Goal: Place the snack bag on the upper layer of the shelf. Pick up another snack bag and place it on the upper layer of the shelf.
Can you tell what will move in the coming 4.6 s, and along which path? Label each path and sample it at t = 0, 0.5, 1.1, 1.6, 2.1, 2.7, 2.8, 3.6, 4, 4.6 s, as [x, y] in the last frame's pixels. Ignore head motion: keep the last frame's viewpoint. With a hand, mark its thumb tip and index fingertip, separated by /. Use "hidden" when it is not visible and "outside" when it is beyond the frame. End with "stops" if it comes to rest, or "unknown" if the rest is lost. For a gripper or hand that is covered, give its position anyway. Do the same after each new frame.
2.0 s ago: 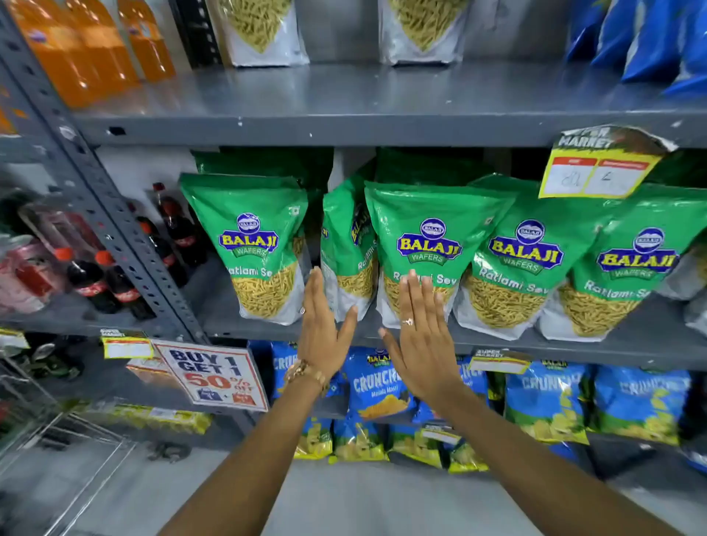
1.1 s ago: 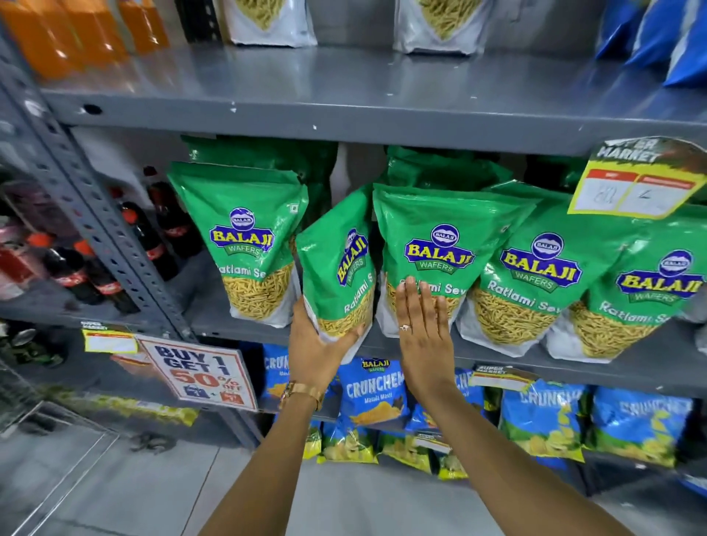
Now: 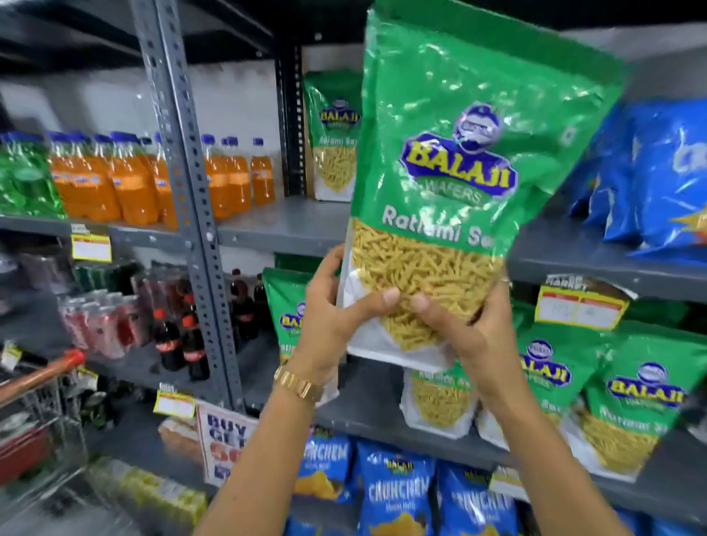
green Balaji Ratlami Sev bag: [453, 193] [337, 133] [318, 135] [318, 132] [310, 154] stops
green Balaji Ratlami Sev bag: [541, 381] [541, 381] [541, 381] [541, 381] [541, 381] [526, 373] [526, 375] [600, 428] [651, 370] [521, 115]
left hand: [396, 300]/[376, 254] [314, 184]/[307, 165] [299, 194]/[288, 176] [306, 196]/[279, 164] [454, 362]/[444, 314] [441, 439]/[470, 386] [443, 438]/[472, 385] [458, 435]/[468, 394] [515, 381]/[534, 363] [503, 194]/[469, 150]
right hand: [415, 297]/[448, 255] [322, 195]/[352, 163] [303, 187]/[342, 176] [326, 178]/[367, 157] [485, 409]/[513, 398] [500, 411]/[554, 425] [496, 410]/[553, 426] [545, 477]/[589, 471] [577, 472]/[627, 427] [494, 189]/[520, 167]

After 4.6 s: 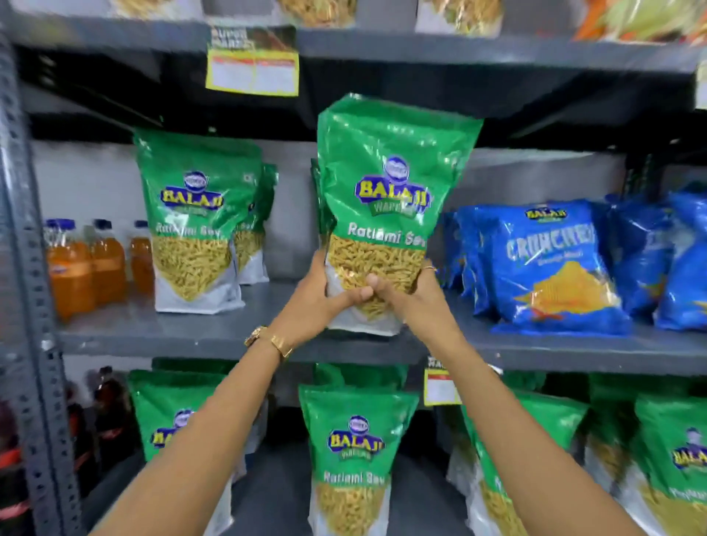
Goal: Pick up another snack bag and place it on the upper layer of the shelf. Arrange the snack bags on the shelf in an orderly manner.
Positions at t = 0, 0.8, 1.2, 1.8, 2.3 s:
green Balaji Ratlami Sev bag: [387, 216] [360, 226] [362, 231] stops
green Balaji Ratlami Sev bag: [177, 442] [177, 442] [177, 442] [177, 442] [194, 458]
left hand: [376, 288]/[346, 244] [338, 291]/[317, 274] [323, 279]/[296, 251] [123, 477]/[143, 471] [172, 448]/[193, 452]
right hand: [370, 282]/[390, 261] [349, 281]/[377, 271] [369, 270]/[399, 255] [247, 485]/[249, 470] [247, 441]/[242, 441]

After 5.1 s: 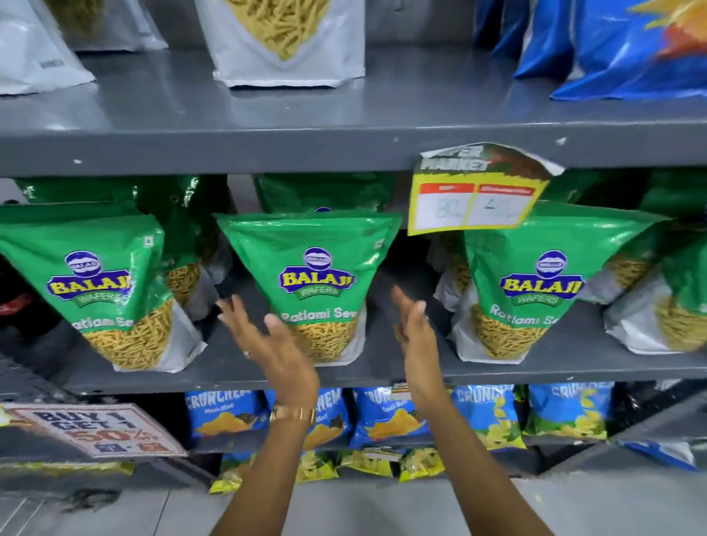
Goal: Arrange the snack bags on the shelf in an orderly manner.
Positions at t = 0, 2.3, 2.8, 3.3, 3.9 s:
green Balaji Ratlami Sev bag: hidden hidden [679, 290] [680, 286] [701, 277]

